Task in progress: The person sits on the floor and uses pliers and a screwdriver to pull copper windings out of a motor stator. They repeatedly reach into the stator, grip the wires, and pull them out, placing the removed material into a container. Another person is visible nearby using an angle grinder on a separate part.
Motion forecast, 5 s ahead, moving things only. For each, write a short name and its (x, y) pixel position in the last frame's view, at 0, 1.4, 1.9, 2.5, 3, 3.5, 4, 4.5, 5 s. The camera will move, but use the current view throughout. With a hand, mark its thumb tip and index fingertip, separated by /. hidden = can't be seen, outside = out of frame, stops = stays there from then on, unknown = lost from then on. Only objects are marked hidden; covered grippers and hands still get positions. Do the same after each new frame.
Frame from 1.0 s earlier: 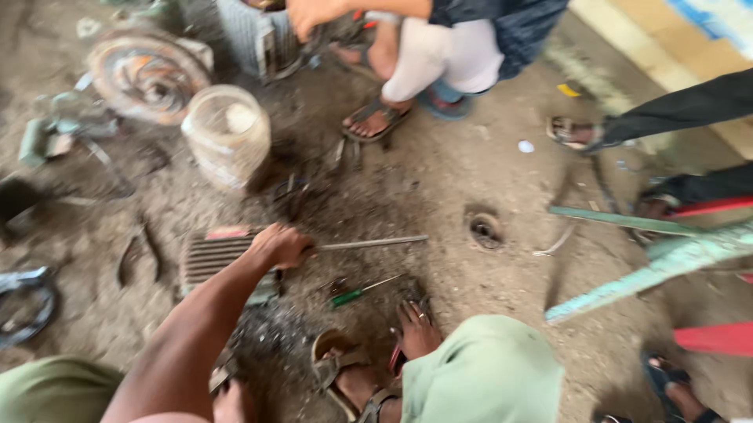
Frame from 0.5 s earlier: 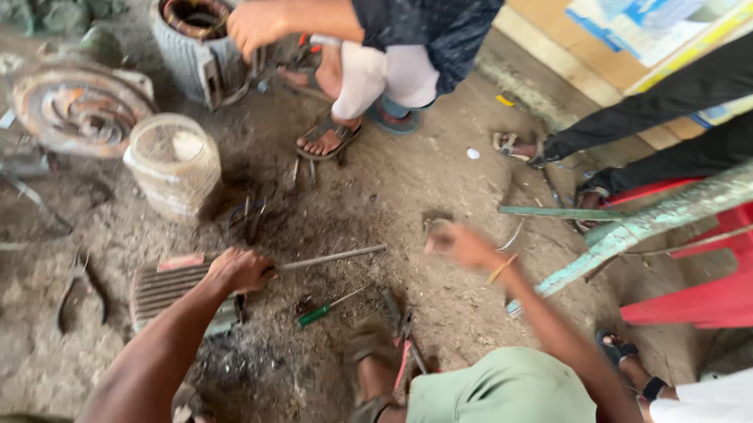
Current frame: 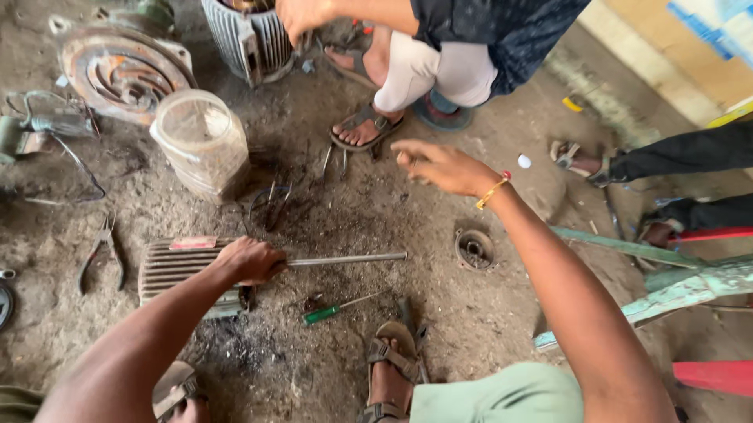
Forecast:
left hand: (289, 264)/(273, 266) (290, 274)/(267, 270) (287, 275)/(264, 273) stops
right hand: (403, 161)/(397, 149) (404, 274)/(411, 264) (398, 276)/(408, 267) (392, 281)/(401, 270) (375, 258)/(372, 247) (370, 109)/(383, 68) (331, 126)/(348, 90) (334, 133)/(353, 101) (325, 100)/(332, 44)

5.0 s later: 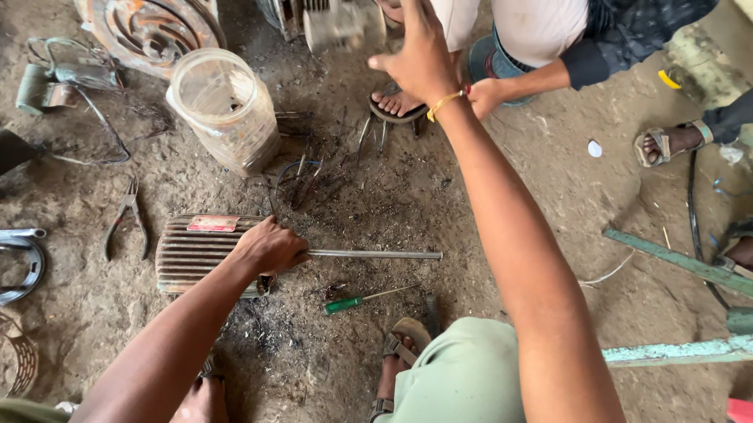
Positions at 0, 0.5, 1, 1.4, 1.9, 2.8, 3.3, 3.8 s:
long steel rod: (372, 254) (371, 257) (369, 253) (370, 246) (370, 247) (355, 265) stops
black-handled hammer: hidden (365, 20) (435, 218) (589, 293) (490, 406) (460, 325) (522, 329) (557, 390)
left hand: (309, 257)/(289, 258) (308, 259)/(287, 258) (309, 253)/(288, 256) (308, 249)/(296, 246) (304, 255)/(293, 248) (290, 264)/(265, 263) (293, 266)/(271, 264) (288, 262)/(265, 264)
right hand: (369, 65)/outside (350, 33)/(358, 23) (439, 252)/(430, 254) (548, 322)/(546, 315) (489, 354)/(491, 351) (451, 304)/(456, 306) (526, 296)/(526, 298) (562, 356)/(567, 360)

